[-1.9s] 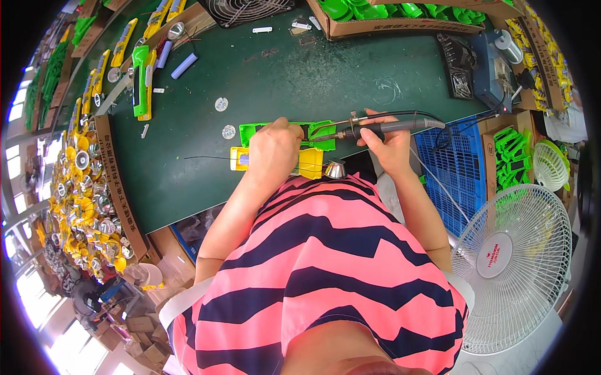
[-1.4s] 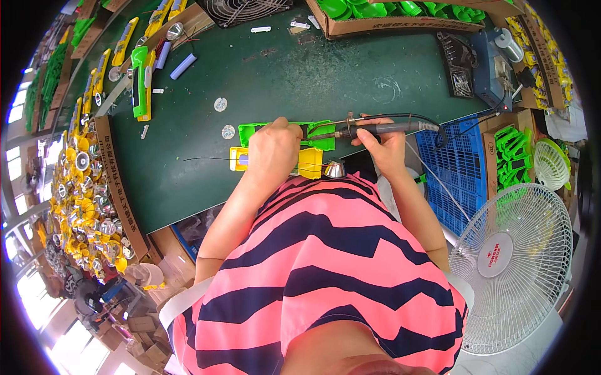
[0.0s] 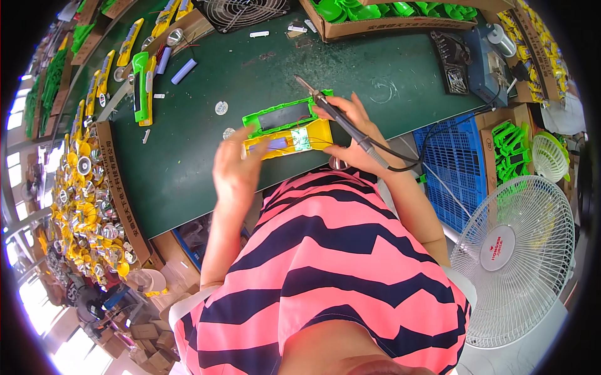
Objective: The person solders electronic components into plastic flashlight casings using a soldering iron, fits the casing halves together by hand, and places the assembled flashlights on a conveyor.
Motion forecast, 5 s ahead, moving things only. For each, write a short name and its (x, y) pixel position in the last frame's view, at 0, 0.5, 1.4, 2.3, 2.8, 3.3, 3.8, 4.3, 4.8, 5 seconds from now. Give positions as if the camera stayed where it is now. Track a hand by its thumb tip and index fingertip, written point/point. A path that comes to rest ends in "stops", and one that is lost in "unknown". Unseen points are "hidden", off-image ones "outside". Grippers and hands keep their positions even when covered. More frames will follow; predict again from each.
soldering iron: (342, 122) (372, 157) (373, 154) (428, 121) (437, 114) (459, 120) hidden hidden (401, 98) (377, 123)
green flashlight casing half: (287, 114) (289, 111) (289, 111) (284, 123) outside outside outside outside hidden hidden
yellow casing half with circuit board: (286, 142) (284, 140) hidden (287, 139) outside outside outside outside hidden hidden
green flashlight casing half: hidden hidden hidden hidden hidden hidden hidden outside (321, 72) (325, 96)
yellow casing half with circuit board: hidden hidden hidden hidden hidden hidden hidden (86, 208) (224, 142) (273, 148)
left hand: (259, 154)/(264, 140) (287, 160)/(295, 147) unknown
right hand: (328, 151)/(322, 109) (357, 159)/(363, 148) (358, 155)/(361, 144) (421, 118)/(428, 110) (430, 110)/(435, 104) (455, 117)/(460, 114) unknown

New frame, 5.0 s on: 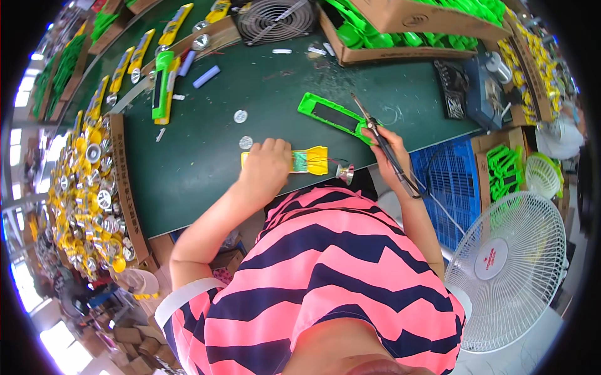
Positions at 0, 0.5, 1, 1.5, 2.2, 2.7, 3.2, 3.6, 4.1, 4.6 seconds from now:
soldering iron: (383, 145) (377, 150) (375, 146) (373, 145) (361, 164) (357, 145) (354, 148) (354, 148) (364, 148) (372, 152)
green flashlight casing half: (338, 117) (340, 122) (338, 120) (337, 119) (317, 148) (308, 148) (307, 148) (307, 149) (309, 149) (316, 148)
left hand: (277, 170)/(279, 157) (305, 164)/(307, 159) (299, 171)/(306, 164) (314, 172)/(315, 167) (277, 138)/(278, 136) (284, 145)/(283, 146) stops
right hand: (375, 148)/(378, 130) (368, 151)/(378, 134) (368, 148)/(374, 133) (367, 147)/(375, 132) (349, 168)/(351, 154) (343, 146)/(343, 143) (337, 148)/(338, 143) (341, 149)/(340, 144) (351, 149)/(350, 143) (359, 167)/(366, 147)

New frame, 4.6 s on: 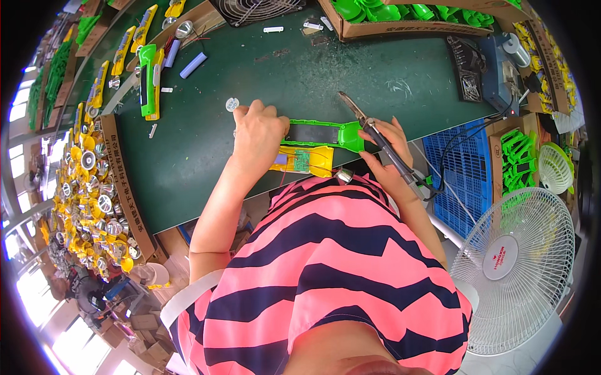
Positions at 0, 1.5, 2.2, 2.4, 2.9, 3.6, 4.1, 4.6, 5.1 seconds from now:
soldering iron: (377, 137) (372, 137) (381, 127) (377, 128) (385, 135) (342, 156) (355, 131) (380, 155) (381, 165)
green flashlight casing half: (316, 134) (311, 134) (300, 134) (299, 134) (300, 134) (301, 130) (305, 116) (306, 110) (306, 110)
yellow casing half with circuit board: (291, 160) (291, 160) (291, 160) (291, 160) (291, 160) (292, 162) (299, 144) stops
left hand: (279, 130)/(279, 134) (312, 156)/(318, 151) (305, 138)/(308, 137) (306, 137)/(309, 137) (306, 137)/(308, 137) (305, 138)/(307, 135) (292, 173)/(304, 155) (311, 149)/(309, 145) (305, 150)/(301, 147)
right hand: (364, 153)/(371, 132) (356, 152)/(361, 126) (370, 133)/(370, 121) (363, 135)/(364, 125) (369, 139)/(369, 130) (322, 184)/(333, 134) (339, 159)/(335, 119) (365, 159)/(371, 146) (368, 165)/(374, 152)

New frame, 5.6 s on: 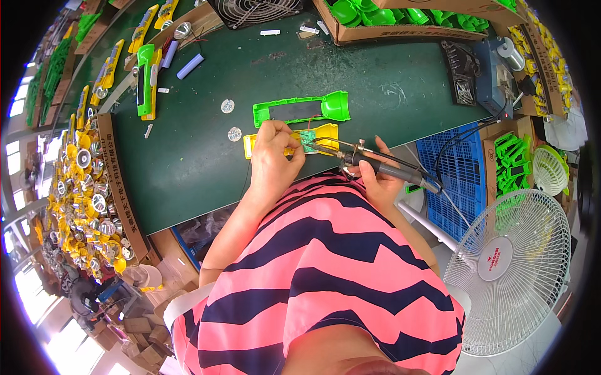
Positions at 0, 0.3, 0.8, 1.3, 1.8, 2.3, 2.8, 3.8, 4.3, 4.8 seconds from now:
soldering iron: (372, 164) (378, 164) (378, 171) (376, 172) (376, 171) (375, 169) (375, 166) (431, 142) (438, 122) (432, 140)
green flashlight casing half: (300, 111) (300, 111) (300, 111) (300, 111) (300, 111) (300, 111) (300, 111) (287, 123) outside outside
yellow casing half with circuit board: (291, 142) (291, 142) (290, 143) (290, 141) (291, 140) (291, 140) (291, 140) (293, 143) outside outside
left hand: (297, 149)/(294, 146) (295, 148)/(294, 144) (283, 170)/(274, 170) (290, 156)/(296, 148) (290, 161)/(302, 151) (291, 160)/(302, 152) (292, 159)/(301, 152) (255, 146)/(246, 134) outside outside
right hand: (359, 165)/(363, 150) (370, 164)/(375, 148) (362, 169)/(367, 160) (362, 170)/(367, 160) (361, 169)/(366, 159) (361, 167)/(367, 157) (361, 166)/(364, 157) (425, 138)/(433, 130) (430, 113)/(438, 106) (422, 131)/(432, 124)

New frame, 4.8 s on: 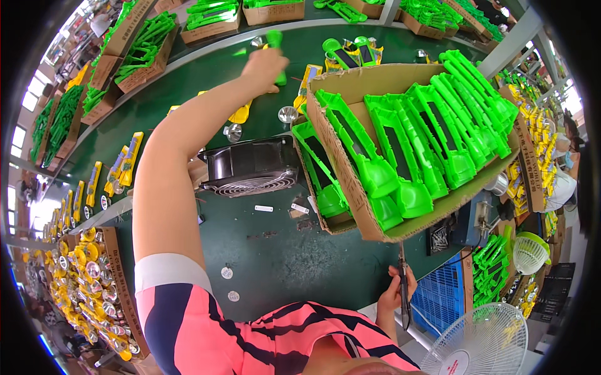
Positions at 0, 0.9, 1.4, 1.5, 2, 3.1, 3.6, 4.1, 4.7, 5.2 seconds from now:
soldering iron: (404, 284) (435, 296) (432, 134) (436, 140) (371, 307) (337, 289) (328, 285) (335, 288) (347, 292) (346, 292)
green flashlight casing half: (276, 58) (299, 79) hidden hidden hidden hidden hidden hidden hidden hidden
yellow casing half with circuit board: hidden (212, 69) (272, 307) (268, 310) (274, 321) (275, 327) stops
green flashlight casing half: hidden hidden (353, 109) (347, 116) (295, 282) (286, 284) (285, 282) (286, 283) (295, 290) (296, 294)
left hand: (282, 89)/(278, 67) (221, 86)/(255, 59) (303, 324)/(313, 299) (304, 325)/(312, 303) (275, 311)/(279, 309) (263, 287)/(264, 286) (264, 287)/(265, 285) (263, 286)/(265, 285) (259, 290)/(264, 286) (271, 304)/(276, 300)
right hand: (395, 276)/(405, 270) (429, 284)/(441, 273) (384, 140)/(368, 114) (392, 145)/(375, 109) (355, 303)/(358, 300) (326, 292)/(328, 283) (315, 287)/(315, 282) (324, 291)/(325, 281) (333, 303)/(344, 289) (331, 303)/(342, 287)

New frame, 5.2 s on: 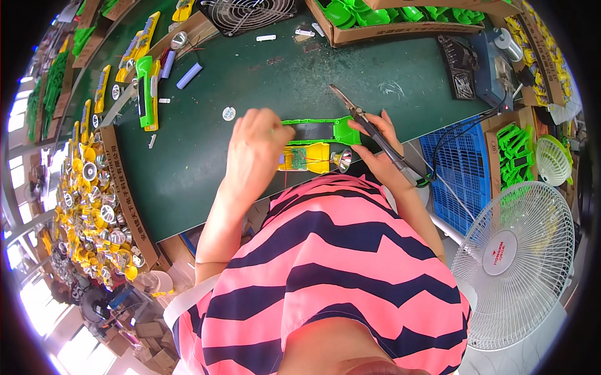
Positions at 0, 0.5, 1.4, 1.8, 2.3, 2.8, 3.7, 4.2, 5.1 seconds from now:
soldering iron: (371, 129) (363, 128) (365, 111) (365, 112) (343, 144) (350, 133) (378, 158) (374, 156) (385, 156)
yellow casing half with circuit board: (290, 157) (290, 157) (290, 157) (290, 157) (287, 156) (297, 146) (295, 140) stops
green flashlight casing half: (312, 131) (304, 127) (294, 128) (290, 128) (290, 125) (295, 117) (296, 110) stops
left hand: (282, 141)/(287, 135) (306, 142)/(308, 138) unknown
right hand: (355, 147)/(365, 120) (347, 141)/(355, 112) (350, 118)/(351, 112) (352, 118)/(354, 112) (326, 164)/(336, 128) (333, 156)/(337, 112) (366, 160)/(370, 146) (359, 158)/(364, 144) (370, 159)/(375, 145)

